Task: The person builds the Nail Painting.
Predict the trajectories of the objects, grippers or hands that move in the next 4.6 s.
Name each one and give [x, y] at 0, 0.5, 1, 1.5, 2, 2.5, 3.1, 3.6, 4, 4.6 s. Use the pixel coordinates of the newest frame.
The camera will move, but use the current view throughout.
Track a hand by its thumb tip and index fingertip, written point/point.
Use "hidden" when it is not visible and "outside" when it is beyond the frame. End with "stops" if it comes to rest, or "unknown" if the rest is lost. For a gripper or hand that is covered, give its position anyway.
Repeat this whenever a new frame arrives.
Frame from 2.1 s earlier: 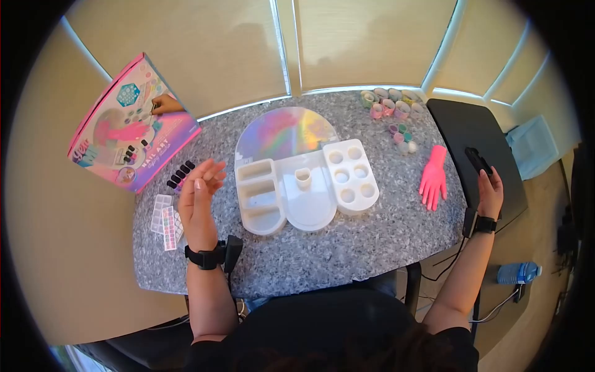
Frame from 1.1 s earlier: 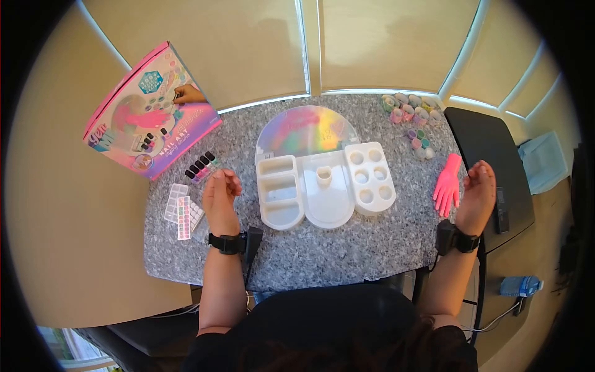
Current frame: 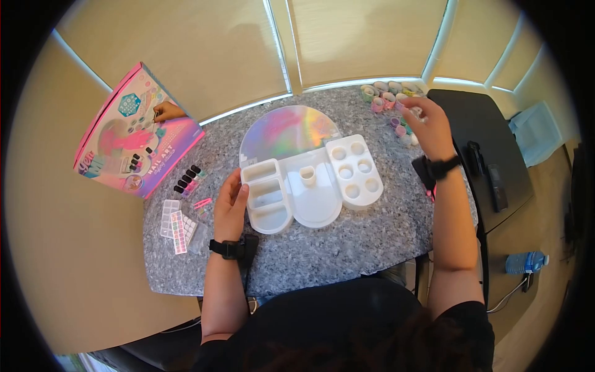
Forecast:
purple glitter pot: [394, 122] [369, 136] [341, 151] stops
green glitter pot: [404, 120] [404, 120] [404, 120] [390, 122] [371, 124] [358, 146] stops
pink glitter pot: [401, 130] [401, 130] [401, 130] hidden hidden hidden hidden [348, 168] stops
blue glitter pot: [409, 130] [409, 130] [409, 130] [409, 130] [409, 130] [409, 130] [409, 130] [409, 130] [409, 130] [391, 128]
right hand: [403, 109]/[403, 100] [394, 123]/[394, 114] [343, 153]/[337, 144] [384, 108]/[384, 106] [374, 127]/[376, 118] [361, 149]/[357, 140] [397, 127]/[397, 121] [349, 172]/[351, 164] [365, 155]/[364, 147] [392, 135]/[393, 124]

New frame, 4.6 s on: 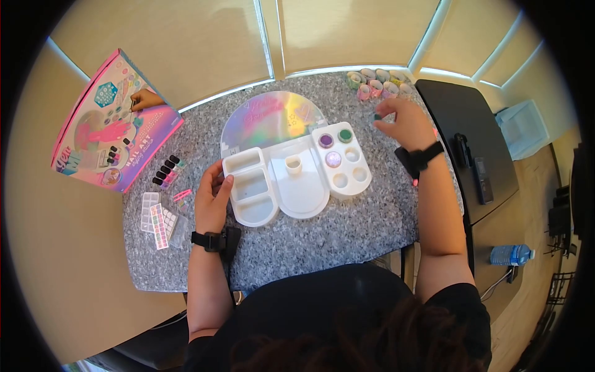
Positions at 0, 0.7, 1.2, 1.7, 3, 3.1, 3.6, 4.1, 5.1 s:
blue glitter pot: [378, 117] [353, 152] stops
silver glitter pot: hidden hidden [380, 138] [340, 177] stops
white glitter pot: [401, 128] [401, 128] [401, 128] [401, 128] [361, 172] [361, 172] [360, 171] [360, 171] hidden
purple nail polish bottle: [160, 182] [160, 182] [160, 182] [160, 182] [160, 182] [160, 182] [160, 182] [180, 189] [236, 207]
left hand: [230, 175]/[223, 159] [218, 176]/[224, 163] [198, 188]/[195, 175] [215, 193]/[200, 172] [210, 185]/[207, 172] [208, 186]/[205, 172] [198, 183]/[204, 167] [157, 179]/[145, 170] [235, 209]/[229, 201]
right hand: [380, 124]/[380, 113] [358, 158]/[354, 145] [380, 140]/[380, 129] [342, 187]/[338, 171] [366, 177]/[365, 160] [365, 177]/[365, 161] [361, 177]/[363, 164] [364, 179]/[364, 164] [356, 188]/[351, 173]

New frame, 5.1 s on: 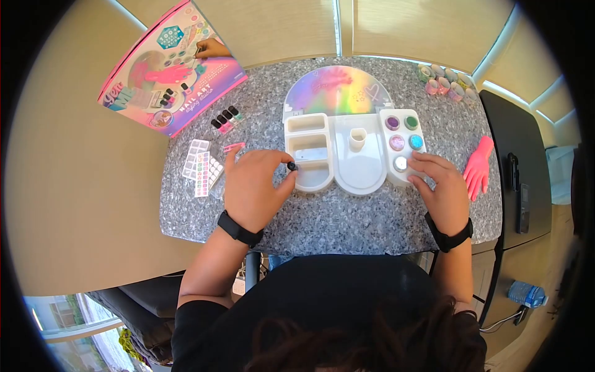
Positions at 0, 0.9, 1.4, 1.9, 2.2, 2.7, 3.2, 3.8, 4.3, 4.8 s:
hot pink nail polish bottle: [219, 126] [215, 127] [312, 168] [302, 167] stops
pink nail polish bottle: [225, 122] [225, 122] [225, 122] [225, 122] [225, 122] [220, 121] [310, 166] stops
pale nail polish bottle: [231, 118] [231, 118] [231, 118] [231, 118] [231, 118] [231, 118] [231, 118] [227, 117] [225, 116] [319, 169]
left hand: [291, 169]/[287, 160] [216, 128]/[208, 123] [305, 172]/[304, 162] [302, 174]/[301, 159] [235, 124]/[220, 110] [224, 123]/[215, 117] [312, 169]/[309, 161] [282, 135]/[264, 110] [228, 119]/[219, 112] [323, 173]/[317, 167]

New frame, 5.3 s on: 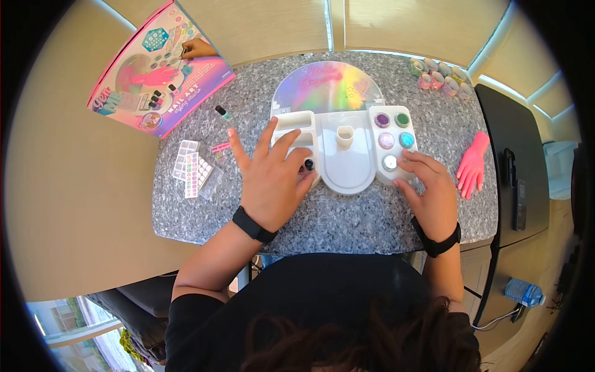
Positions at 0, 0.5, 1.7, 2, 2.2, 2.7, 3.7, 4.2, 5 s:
pale nail polish bottle: [310, 165] [287, 150] stops
mint nail polish bottle: [223, 113] [220, 112] [293, 177] [272, 161] stops
green curled strip: [417, 67] [417, 67] [417, 67] [417, 67] [417, 67] [417, 67] [410, 68] [356, 197] [349, 200]
lavender curled strip: [431, 65] [431, 65] [431, 65] [431, 65] [431, 65] [431, 65] [399, 118] [363, 172] [379, 189]
left hand: [310, 170]/[304, 158] [223, 113]/[213, 107] [296, 188]/[290, 174] [292, 190]/[279, 161] [284, 190]/[266, 150] [269, 180]/[246, 142] [259, 189]/[238, 155] [286, 197]/[284, 176] [339, 214]/[347, 200]
right hand: [399, 181]/[403, 161] [399, 181]/[403, 161] [400, 180]/[403, 162] [399, 180]/[403, 162] [398, 180]/[400, 162] [390, 165]/[385, 141] [423, 66]/[413, 63] [383, 191]/[378, 185] [382, 198]/[384, 191]

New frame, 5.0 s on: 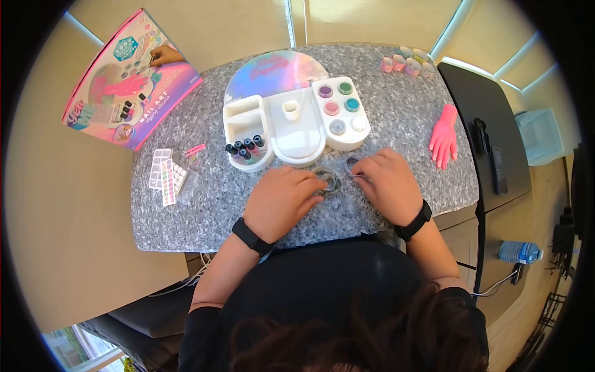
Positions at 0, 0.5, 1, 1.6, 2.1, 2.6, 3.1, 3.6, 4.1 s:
lavender curled strip: [354, 167] [333, 187] [331, 190] [331, 181] [331, 179] [328, 181] [329, 184] stops
light blue curled strip: [406, 52] [406, 52] [406, 52] [406, 52] [406, 52] [406, 52] [406, 52] [384, 89] [362, 171]
yellow curled strip: [420, 56] [420, 56] [420, 56] [420, 56] [420, 56] [420, 56] [418, 72] [413, 96] hidden
left hand: [318, 198]/[324, 183] [323, 195]/[330, 176] [311, 193]/[316, 184] [300, 187]/[308, 185] [301, 189]/[315, 187] [304, 195]/[318, 192] [310, 204]/[319, 198] [312, 204]/[319, 194] [323, 203]/[338, 183]
right hand: [359, 177]/[359, 169] [347, 193]/[347, 186] [347, 199]/[349, 189] [347, 201]/[351, 193] [349, 202]/[347, 191] [411, 79]/[411, 70] [415, 55]/[408, 53] [406, 92]/[395, 85] [383, 175]/[375, 173]

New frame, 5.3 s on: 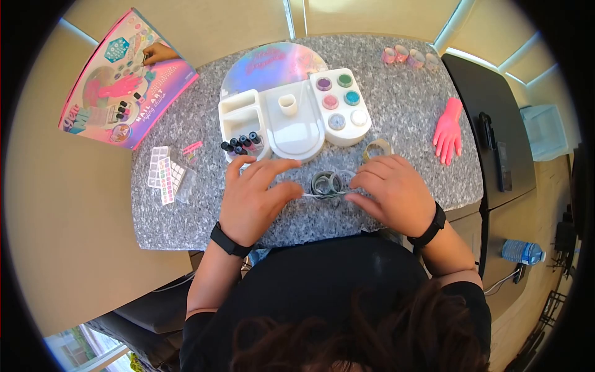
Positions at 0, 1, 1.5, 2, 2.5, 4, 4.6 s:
light blue curled strip: [327, 191] [313, 185] [315, 186] [321, 187] [321, 187] [322, 191] [324, 193]
yellow curled strip: [377, 151] [377, 151] [377, 151] [373, 154] [327, 195] stops
left hand: [292, 195]/[292, 192] [297, 203]/[291, 177] [307, 202]/[303, 161] [321, 212]/[327, 160] [304, 203]/[306, 189] [308, 218]/[305, 198] [310, 212]/[313, 196]
right hand: [353, 194]/[360, 184] [348, 171]/[341, 153] [339, 180]/[322, 161] [374, 167]/[376, 157] [346, 204]/[350, 195] [345, 214]/[344, 207] [357, 198]/[353, 199]

